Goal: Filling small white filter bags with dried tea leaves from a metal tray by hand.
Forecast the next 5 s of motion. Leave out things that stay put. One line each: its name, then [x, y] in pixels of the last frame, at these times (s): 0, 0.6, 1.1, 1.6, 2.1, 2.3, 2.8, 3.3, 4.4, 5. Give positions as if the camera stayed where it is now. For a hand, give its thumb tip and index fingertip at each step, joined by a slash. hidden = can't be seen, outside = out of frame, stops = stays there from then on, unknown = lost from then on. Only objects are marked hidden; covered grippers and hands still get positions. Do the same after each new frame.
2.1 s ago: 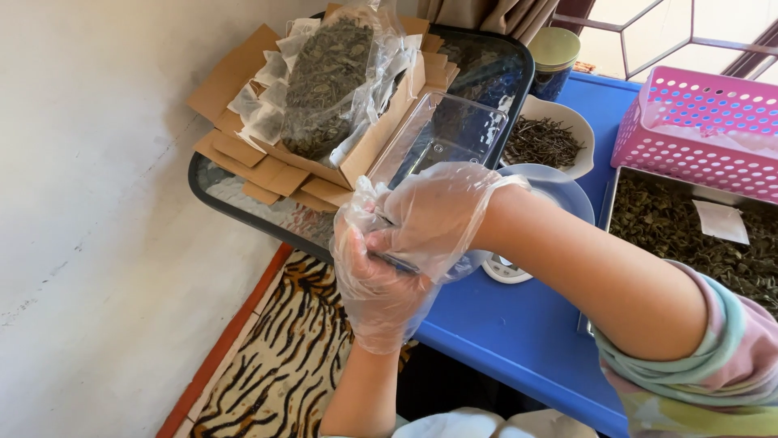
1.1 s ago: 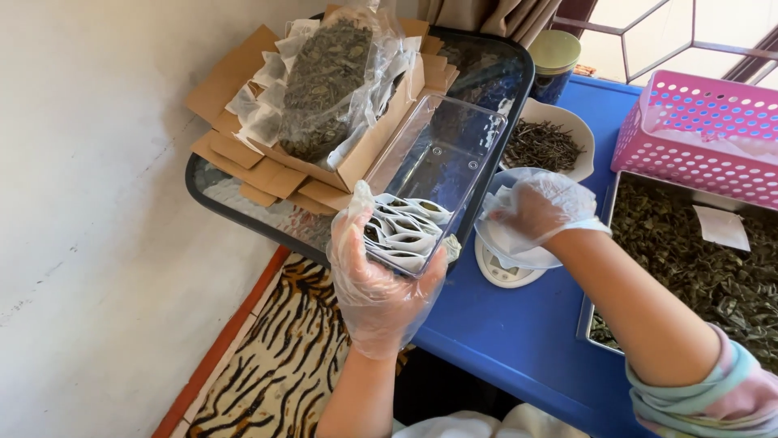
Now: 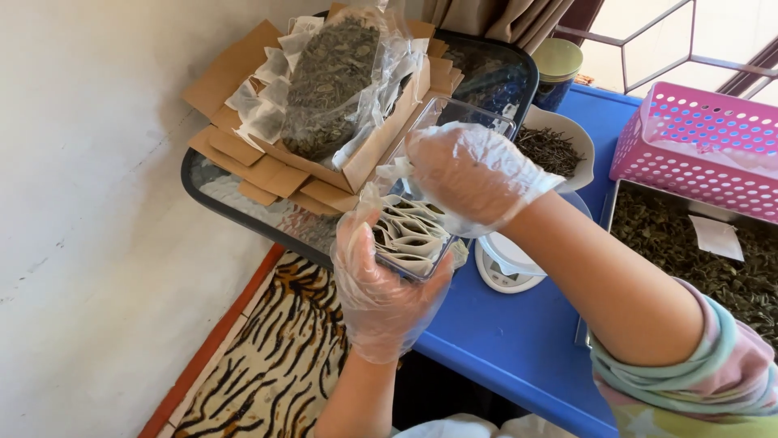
white filter bag: [717, 237] [717, 237] [717, 237] [717, 237] [717, 237] [717, 237] [717, 237] [717, 237] [681, 242] [679, 260]
filled white tea bag: [399, 180] [409, 202] [412, 200] stops
left hand: [451, 253]/[369, 228] [449, 254]/[370, 229] [453, 262]/[367, 223] [453, 253]/[370, 223] [452, 257]/[371, 223] [454, 260]/[374, 225] [505, 394]/[488, 390] [677, 343]/[666, 346] [697, 245]/[682, 234] [692, 244]/[696, 238]
right hand: [473, 186]/[482, 178] [415, 187]/[423, 180] [383, 220]/[390, 210] [386, 169]/[448, 192] [400, 160]/[470, 196] [438, 152]/[470, 162] [763, 370]/[703, 322] [753, 329]/[740, 297] [728, 252]/[727, 257] [725, 253]/[722, 253]

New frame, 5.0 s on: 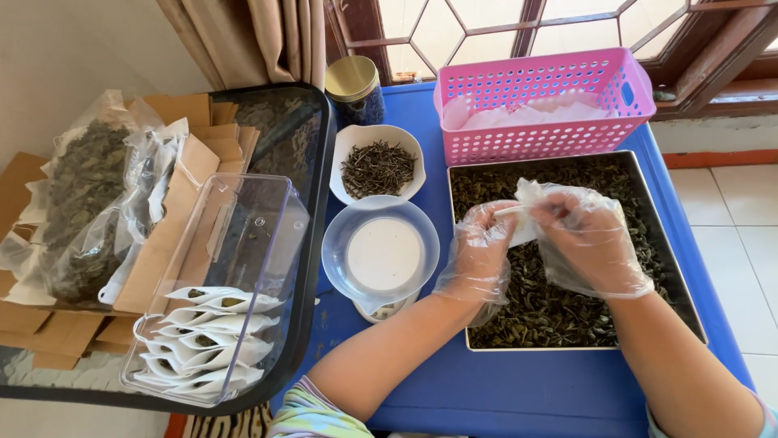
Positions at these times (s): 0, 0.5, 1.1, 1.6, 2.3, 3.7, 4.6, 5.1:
white filter bag: [523, 224] [529, 226] [526, 231] [524, 240] [527, 239] [517, 236] [529, 236] [523, 228]
left hand: [511, 215]/[515, 206] [512, 212]/[511, 201] [512, 213]/[513, 205] [516, 215]/[518, 209] [523, 216]/[523, 210] [524, 211]/[526, 211] [542, 240]/[539, 222] [542, 236]/[532, 227]
right hand: [540, 212]/[540, 212] [550, 206]/[553, 194] [541, 211]/[535, 205] [534, 217]/[537, 209] [539, 212]/[539, 206] [502, 251]/[530, 265] [517, 237]/[514, 214] [537, 222]/[533, 225]

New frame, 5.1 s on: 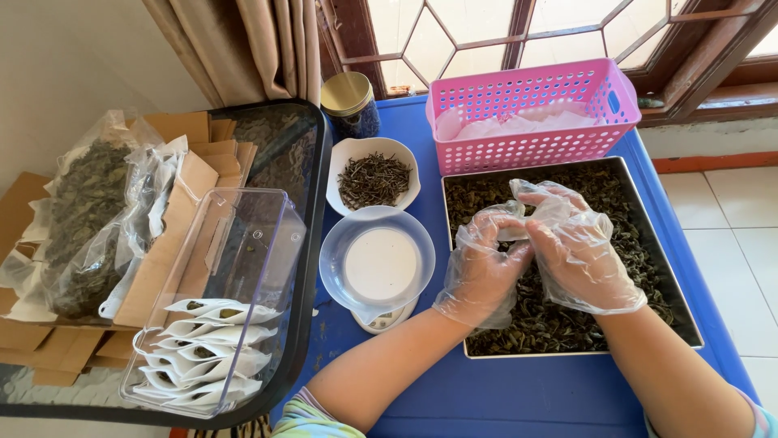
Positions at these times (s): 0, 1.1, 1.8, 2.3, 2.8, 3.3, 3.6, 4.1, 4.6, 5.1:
white filter bag: [515, 234] [516, 239] [518, 253] [480, 231] [475, 229] [500, 235] [513, 241] [511, 241] [508, 235] [496, 235]
left hand: [533, 241]/[523, 232] [534, 248]/[518, 225] [544, 255]/[529, 265] [511, 219]/[500, 237] [505, 219]/[494, 238] [530, 234]/[512, 249] [540, 242]/[518, 258] [540, 243]/[525, 251] [534, 238]/[518, 249] [518, 233]/[508, 228]
right hand: [527, 226]/[525, 230] [528, 240]/[499, 223] [554, 255]/[518, 264] [527, 230]/[525, 234] [527, 249]/[522, 241] [550, 219]/[552, 209] [533, 236]/[526, 218] [527, 241]/[518, 231] [558, 211]/[551, 202] [519, 247]/[524, 228]

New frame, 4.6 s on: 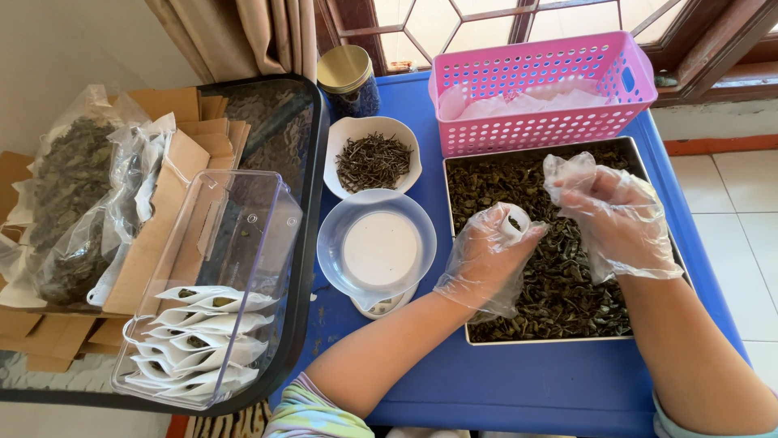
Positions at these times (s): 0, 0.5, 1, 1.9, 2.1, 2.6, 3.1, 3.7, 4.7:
white filter bag: [513, 221] [501, 221] [501, 219] [515, 227] [516, 227] [515, 227] [514, 225] [515, 226] [495, 218]
left hand: [541, 225]/[524, 236] [525, 220]/[514, 214] [524, 220]/[518, 219] [533, 237]/[520, 234] [533, 237]/[519, 233] [533, 237]/[521, 236] [536, 235]/[522, 231] [539, 228]/[531, 236] [515, 219]/[513, 214]
right hand: [567, 196]/[560, 187] [523, 233]/[529, 213] [547, 198]/[551, 193] [545, 226]/[545, 205] [547, 226]/[549, 202] [546, 224]/[549, 205] [542, 217]/[538, 214] [540, 229]/[519, 220] [523, 236]/[527, 226]

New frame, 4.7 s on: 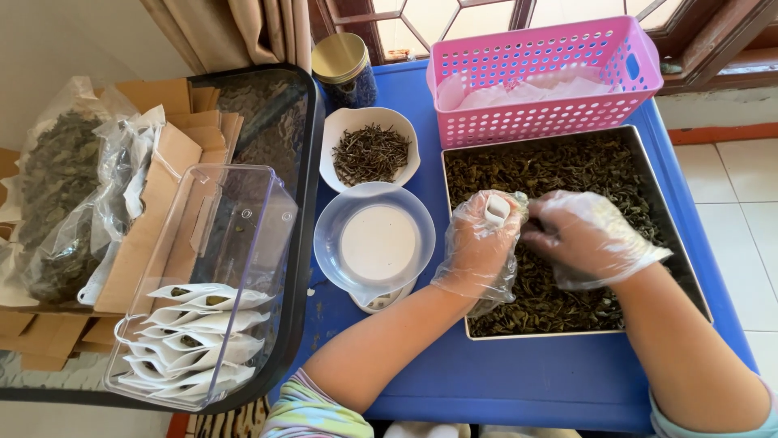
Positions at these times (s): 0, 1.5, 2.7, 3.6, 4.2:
white filter bag: [496, 211] [525, 225] [521, 223] [505, 217] [502, 213]
left hand: [516, 211]/[514, 206] [540, 234]/[536, 229] [539, 234]/[531, 237] [526, 218]/[527, 218] [519, 217]/[520, 220]
right hand: [525, 229]/[528, 218] [558, 202]/[543, 204] [556, 210]/[555, 201] [556, 196]/[553, 200] [536, 231]/[540, 229]

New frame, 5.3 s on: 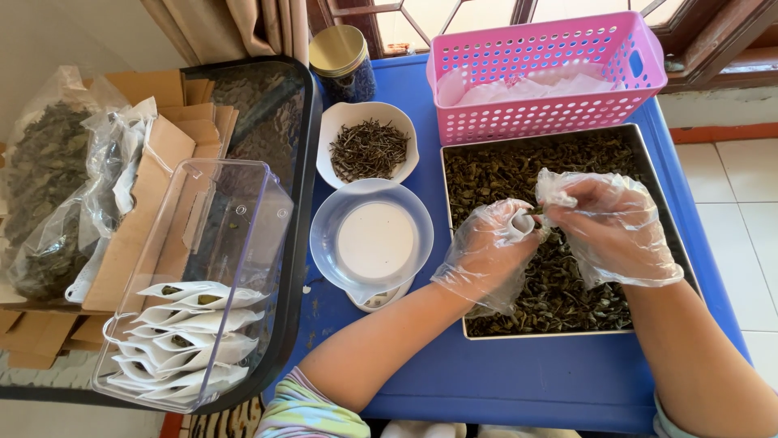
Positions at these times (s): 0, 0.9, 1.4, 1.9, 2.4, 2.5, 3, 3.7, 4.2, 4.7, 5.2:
white filter bag: [519, 224] [522, 222] [515, 218] [517, 222] [515, 216] [515, 215] [524, 220] [525, 218] [521, 210] [530, 204] [520, 215]
left hand: [542, 230]/[534, 228] [546, 231]/[535, 226] [546, 225]/[535, 215] [550, 222]/[532, 212] [546, 220]/[529, 206] [545, 220]/[528, 205] [534, 230]/[533, 214] [542, 225]/[534, 211] [540, 222]/[523, 189] [519, 203]/[522, 193] [513, 201]/[521, 198]
right hand: [553, 214]/[558, 202] [557, 214]/[556, 202] [547, 210]/[548, 200] [530, 231]/[524, 234] [532, 222]/[535, 227] [537, 217]/[540, 221] [551, 222]/[549, 206] [535, 225]/[531, 210] [548, 207]/[538, 195] [550, 206]/[554, 176] [533, 220]/[531, 202]

